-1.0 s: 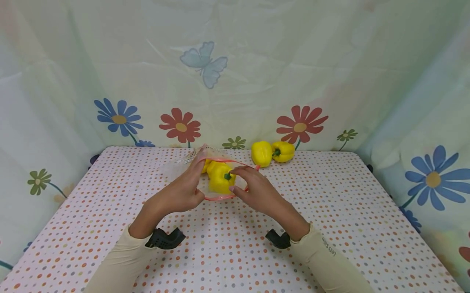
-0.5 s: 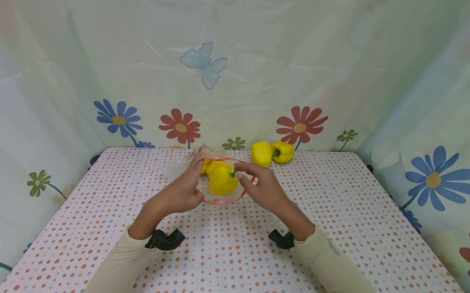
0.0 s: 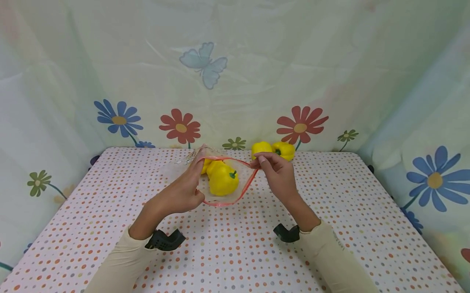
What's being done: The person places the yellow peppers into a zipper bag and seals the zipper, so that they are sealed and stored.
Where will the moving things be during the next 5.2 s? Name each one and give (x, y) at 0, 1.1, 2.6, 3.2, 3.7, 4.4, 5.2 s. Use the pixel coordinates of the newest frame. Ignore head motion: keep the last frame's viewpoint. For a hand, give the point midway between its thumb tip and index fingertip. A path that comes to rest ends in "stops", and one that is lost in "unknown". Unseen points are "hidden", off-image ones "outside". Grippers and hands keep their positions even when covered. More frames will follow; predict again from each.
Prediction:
yellow bell pepper: (261, 150) (262, 154) (260, 151) (257, 154) (257, 152) (257, 152) (250, 168)
right hand: (267, 158) (279, 148) (273, 149) (272, 151) (273, 149) (276, 150) (271, 165)

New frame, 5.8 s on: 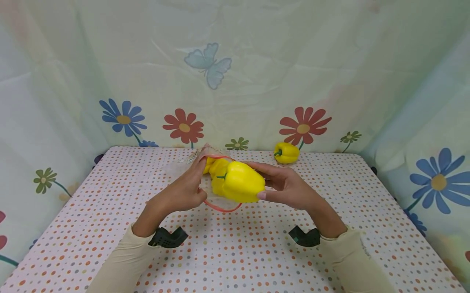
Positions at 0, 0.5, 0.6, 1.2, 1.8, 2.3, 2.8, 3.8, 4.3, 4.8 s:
yellow bell pepper: (242, 182) (237, 184) (235, 184) (226, 181) (224, 175) (220, 171) (218, 169) (213, 175) stops
right hand: (262, 180) (254, 182) (252, 181) (243, 180) (245, 174) (240, 173) (238, 170) (235, 170) (238, 170) (269, 154)

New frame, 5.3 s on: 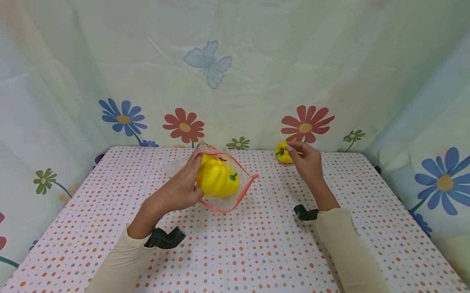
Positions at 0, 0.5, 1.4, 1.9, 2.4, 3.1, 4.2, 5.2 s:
yellow bell pepper: (285, 152) (288, 152) (288, 153) (286, 155) (283, 152) (275, 156) (259, 180) (234, 195)
right hand: (298, 146) (307, 147) (306, 150) (304, 152) (301, 149) (293, 154) (277, 178) (251, 191)

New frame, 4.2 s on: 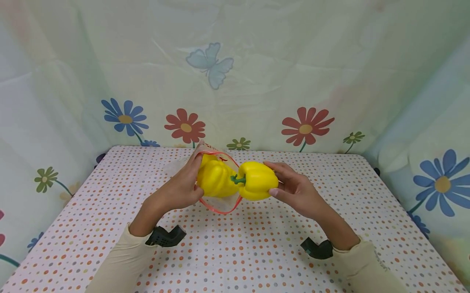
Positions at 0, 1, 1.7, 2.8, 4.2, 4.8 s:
clear zipper bag with red seal: hidden (214, 176) (215, 177) (214, 176) (221, 178) (225, 184)
yellow bell pepper: (230, 185) (230, 185) (230, 185) (230, 185) (236, 180) (242, 180)
yellow bell pepper: (258, 181) (233, 195) (226, 184) (212, 180) (207, 184) (212, 193)
right hand: (276, 179) (250, 191) (243, 182) (237, 173) (273, 165) (288, 159)

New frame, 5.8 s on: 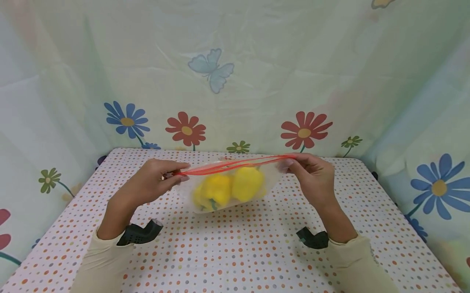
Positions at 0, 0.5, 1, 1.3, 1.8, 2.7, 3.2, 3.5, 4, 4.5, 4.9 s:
clear zipper bag with red seal: (231, 186) (239, 206) (244, 201) (243, 200) (242, 201) (242, 207) (241, 206) (240, 206) (237, 204) (235, 201) (233, 200)
yellow bell pepper: (248, 184) (255, 200) (261, 198) (260, 195) (256, 201) (252, 204) (251, 205) (250, 206) (248, 203) stops
yellow bell pepper: (201, 197) (209, 238) (213, 231) (212, 229) (212, 233) (211, 236) (210, 236) (210, 237) (207, 234) (206, 232) (204, 229)
yellow bell pepper: (217, 190) (220, 211) (228, 203) (228, 201) (225, 204) (223, 206) (223, 207) (222, 207) (220, 205) (218, 203) (217, 202)
left hand: (198, 176) (191, 175) (205, 162) (204, 162) (205, 166) (210, 167) (208, 168) (206, 169) (200, 165) (198, 162) (194, 159)
right hand: (296, 160) (310, 162) (313, 160) (314, 156) (278, 148) (205, 158) (207, 162) (206, 165) (215, 162) (226, 162) (235, 159)

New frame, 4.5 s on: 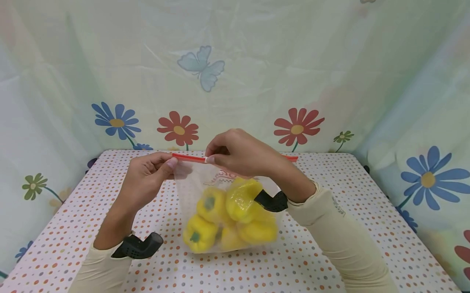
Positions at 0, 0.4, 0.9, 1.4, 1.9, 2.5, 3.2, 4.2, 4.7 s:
clear zipper bag with red seal: (229, 202) (227, 200) (221, 198) (218, 197) (218, 196) (215, 196) (215, 194) (212, 195) (211, 194)
yellow bell pepper: (243, 200) (244, 199) (238, 196) (235, 193) (234, 192) (231, 190) (232, 191) (230, 193) (227, 192)
yellow bell pepper: (201, 234) (198, 230) (193, 227) (192, 225) (190, 226) (189, 226) (188, 223) (185, 222) (184, 221)
yellow bell pepper: (212, 204) (211, 203) (206, 200) (203, 199) (202, 199) (201, 198) (201, 196) (198, 197) (195, 196)
left hand: (190, 164) (187, 160) (178, 157) (175, 156) (174, 155) (176, 155) (171, 153) (170, 155) (166, 155)
right hand: (219, 162) (228, 160) (243, 158) (257, 157) (261, 157) (257, 159) (254, 157) (258, 162) (273, 161)

